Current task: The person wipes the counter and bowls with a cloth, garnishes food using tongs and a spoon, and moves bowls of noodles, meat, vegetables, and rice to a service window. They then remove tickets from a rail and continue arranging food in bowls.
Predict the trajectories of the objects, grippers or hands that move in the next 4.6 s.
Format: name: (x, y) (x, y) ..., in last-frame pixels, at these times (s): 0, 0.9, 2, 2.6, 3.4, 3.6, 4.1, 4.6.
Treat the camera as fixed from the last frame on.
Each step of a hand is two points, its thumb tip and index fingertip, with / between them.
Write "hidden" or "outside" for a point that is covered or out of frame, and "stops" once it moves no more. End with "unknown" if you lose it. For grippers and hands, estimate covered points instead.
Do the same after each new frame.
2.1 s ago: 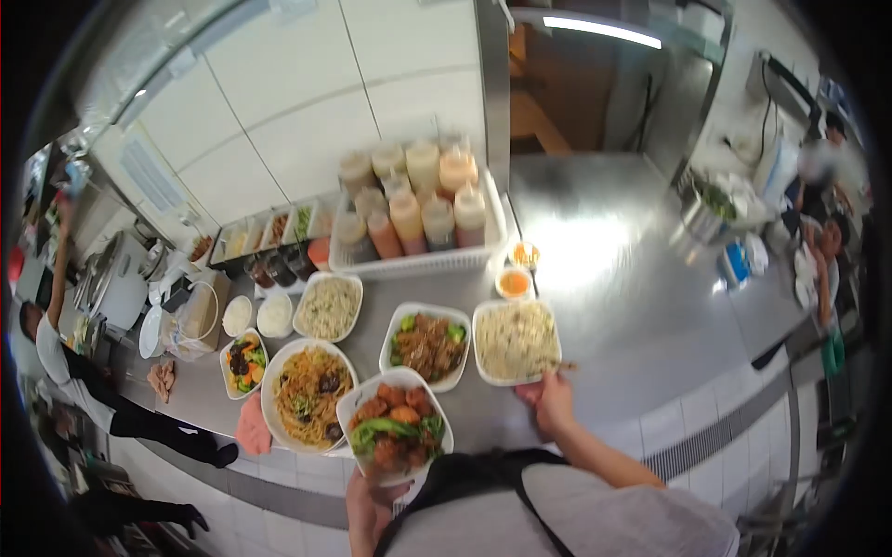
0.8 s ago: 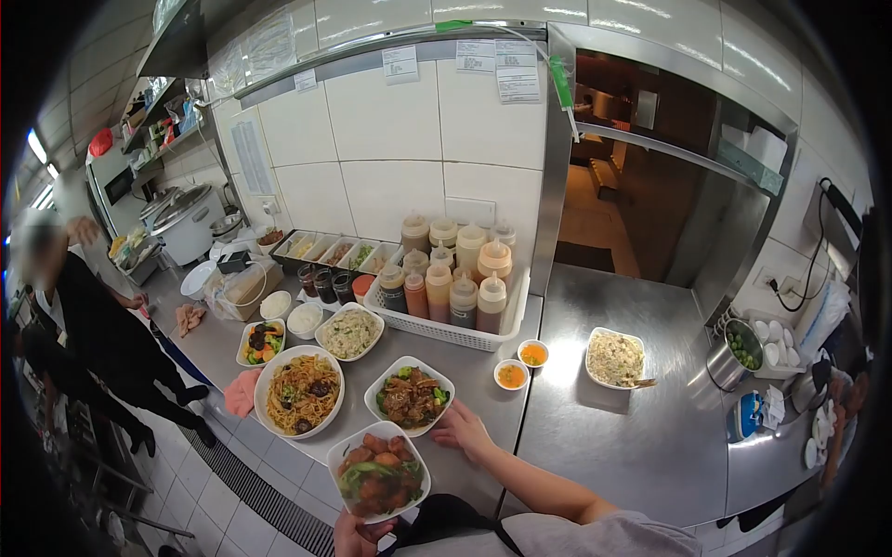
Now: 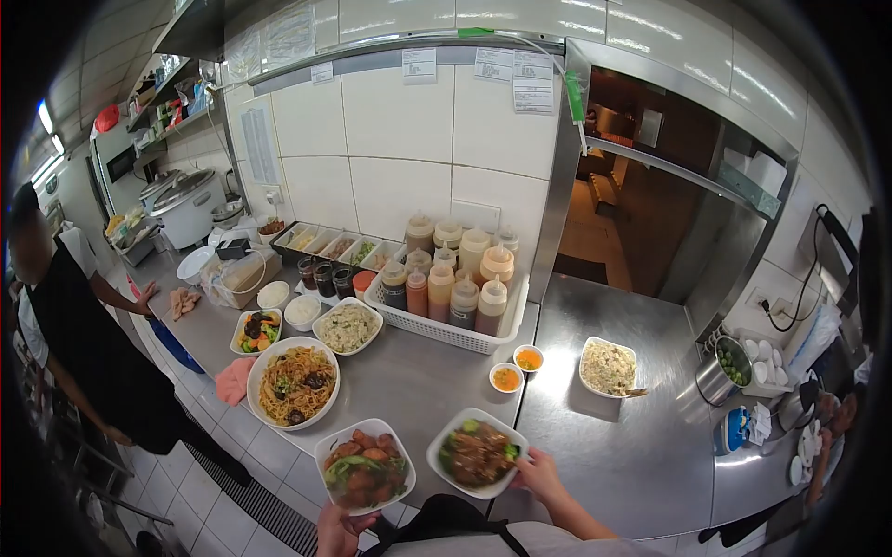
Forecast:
square bowl of glazed meat with leafy greens: (365, 466) (403, 400) (406, 396) (349, 464) (263, 402) (287, 378) (291, 364) (298, 363)
square bowl of beef and broccoli: (477, 453) (661, 391) (652, 376) stops
large round bowl of noodles: (294, 383) (294, 383) (294, 383) (294, 383) (431, 432) (440, 438) stops
square bowl of fried rice: (347, 326) (347, 326) (347, 326) (347, 326) (347, 326) (347, 326) (350, 329) (393, 355)
left hand: (345, 505)/(353, 490) (380, 432)/(386, 419) (380, 422)/(380, 405) (326, 494)/(326, 475) (244, 425)/(250, 416) (264, 395)/(272, 386) (263, 372)/(280, 378) (225, 295)/(232, 288)
right hand: (519, 460)/(512, 454) (669, 410)/(666, 409) (474, 421)/(476, 419) (351, 378)/(353, 375) (472, 408)/(469, 400) (458, 371)/(460, 367) (380, 325)/(380, 330) (428, 349)/(429, 356)

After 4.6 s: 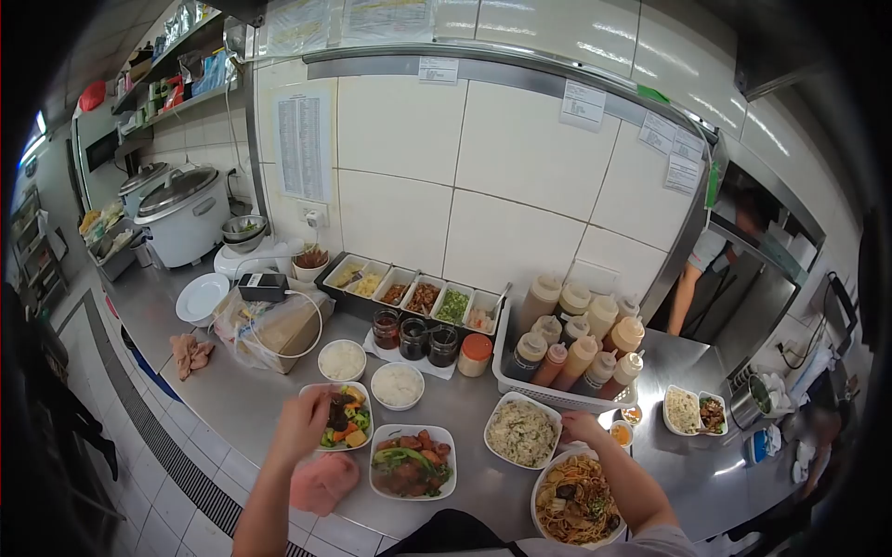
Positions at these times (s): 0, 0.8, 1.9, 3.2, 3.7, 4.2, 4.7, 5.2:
medium paper order ticket: (583, 106) (600, 110) (618, 120) (618, 120) (618, 120) (618, 120) (618, 120) hidden
short paper order ticket: (438, 70) (438, 70) (478, 72) (565, 93) (590, 97) (659, 137) (659, 137) hidden
left hand: (330, 402)/(338, 388) (621, 151)/(609, 112) (520, 92)/(480, 74) (579, 128)/(566, 90) (602, 115)/(590, 81) (621, 207)/(664, 189) (494, 530)/(518, 516) outside
right hand: (563, 420)/(559, 425) (667, 517)/(660, 518) (669, 513)/(661, 515) (669, 510)/(661, 512) (669, 511)/(663, 513) (683, 483)/(683, 480) (684, 443)/(680, 438) (680, 441)/(684, 438)

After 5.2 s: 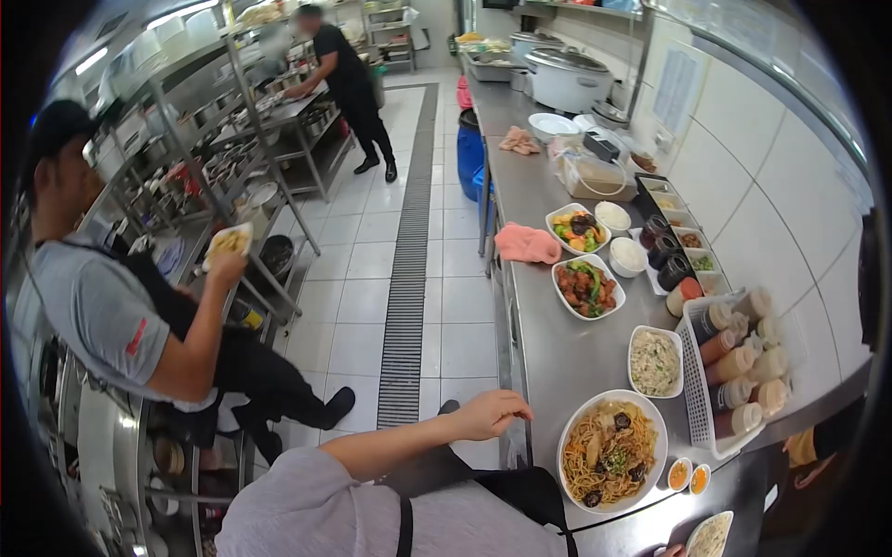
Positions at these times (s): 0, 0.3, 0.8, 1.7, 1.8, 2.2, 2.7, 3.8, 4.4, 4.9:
square bowl of fried tofu: (229, 246) (229, 246) (229, 246) (493, 251) (498, 269) (540, 295) (659, 360) (703, 547) (696, 531) (696, 531)
pink cloth: (527, 244) (527, 244) (527, 244) (527, 244) (527, 244) (527, 244) (514, 263) (537, 348) (528, 330) (528, 331)
left hand: (507, 414)/(529, 417) (483, 416)/(499, 414) (514, 379)/(525, 366) (471, 282)/(467, 274) (470, 289)/(464, 263) (505, 305)/(508, 278) (524, 261)/(524, 263) (569, 330)/(565, 330) (574, 353)/(573, 353) (575, 350)/(573, 349)
right hand: (682, 544)/(682, 551) (683, 545)/(678, 553) (709, 546)/(715, 538) (540, 219)/(530, 226) (534, 235)/(524, 239) (579, 286)/(571, 287) (675, 397)/(665, 397) outside (760, 538)/(756, 536) unknown

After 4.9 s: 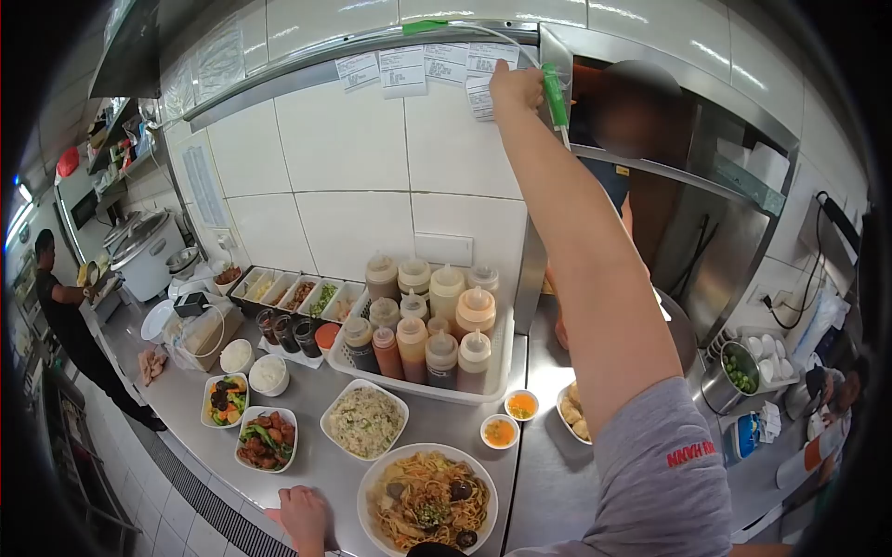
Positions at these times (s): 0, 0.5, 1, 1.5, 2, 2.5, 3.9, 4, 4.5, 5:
long paper order ticket: (486, 81) (694, 332) (815, 392) (768, 417) hidden hidden hidden hidden hidden hidden
small paper order ticket: (446, 63) (446, 63) (446, 63) (446, 63) (446, 63) (448, 63) hidden hidden (475, 61) hidden
left hand: (306, 495)/(305, 495) (317, 496)/(316, 497) (338, 500)/(326, 493) (318, 492)/(316, 492) (312, 496)/(309, 494) (307, 497)/(302, 493) (323, 471)/(319, 459) (320, 458)/(315, 444) (338, 439)/(332, 428) (290, 540)/(289, 534)
right hand: (518, 69)/(530, 80) (705, 340)/(706, 336) (808, 396)/(812, 395) (783, 421)/(787, 423) (770, 251)/(771, 243) (470, 91)/(455, 68) (483, 475)/(475, 459) (486, 482)/(479, 463) (497, 471)/(492, 450) (554, 472)/(550, 490)

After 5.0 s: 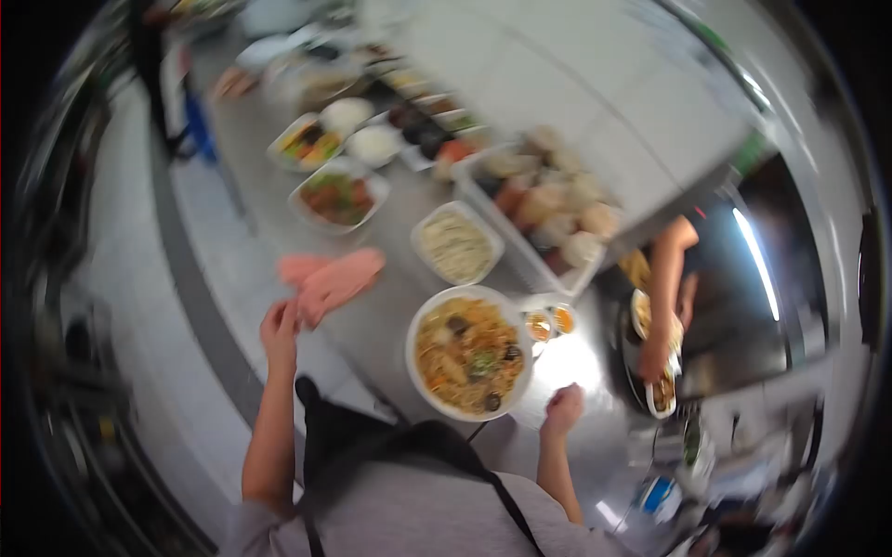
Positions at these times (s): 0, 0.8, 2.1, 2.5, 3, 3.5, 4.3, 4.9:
square bowl of glazed meat with leafy greens: (339, 195) (339, 195) (339, 195) (339, 195) (339, 195) (339, 195) (342, 202) (385, 188)
pink cloth: (332, 280) (305, 274) (318, 274) (327, 275) stops
wooden clothespin: hidden hidden (265, 233) (319, 325) (538, 378) (521, 327) (542, 367) (542, 367)
left hand: (293, 308)/(296, 301) (247, 234)/(254, 232) (227, 223)/(232, 225) (295, 282)/(294, 269) (415, 350)/(421, 338) (317, 264)/(325, 260) (286, 133)/(295, 139) (253, 153)/(271, 146)
right hand: (575, 386)/(562, 399) (294, 300)/(293, 267) (287, 302)/(290, 254) (296, 293)/(302, 261) (564, 369)/(569, 366) (504, 313)/(518, 297) (357, 227)/(361, 225) (405, 228)/(408, 216)

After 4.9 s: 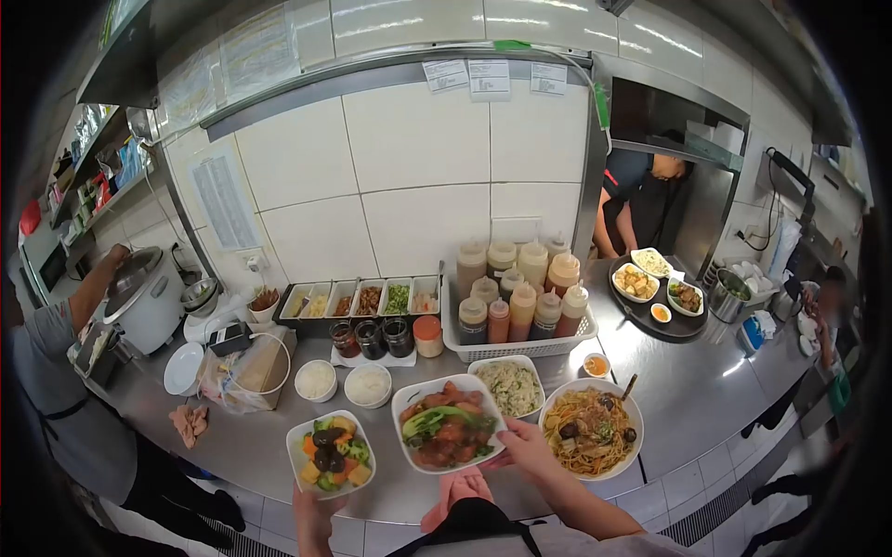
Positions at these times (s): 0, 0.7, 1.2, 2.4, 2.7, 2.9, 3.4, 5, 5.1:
square bowl of glazed meat with leafy greens: (447, 423) (734, 372) (727, 391) (713, 352) stops
square bowl of mixed vegetables: (330, 454) (677, 415) (683, 403) (677, 356) stops
small bowl of white rice: (316, 380) (316, 380) (316, 380) (316, 380) (316, 378) (320, 377) (380, 448) (700, 405) (700, 405)
small bowl of white rice: (368, 386) (368, 386) (368, 386) (368, 386) (363, 385) (361, 385) (492, 417) (727, 409) (727, 409)
left hand: (316, 490)/(315, 470) (661, 442)/(649, 414) (680, 420)/(664, 403) (352, 422)/(298, 422) (338, 391)/(287, 375) (339, 386)/(290, 368) (405, 466)/(333, 439) outside outside
right hand: (500, 434)/(487, 423) (751, 388)/(744, 383) (743, 401)/(738, 399) (406, 438)/(413, 384) (362, 412)/(377, 356) (365, 410)/(371, 358) (510, 451)/(522, 376) (560, 533)/(554, 528) (556, 528)/(550, 521)

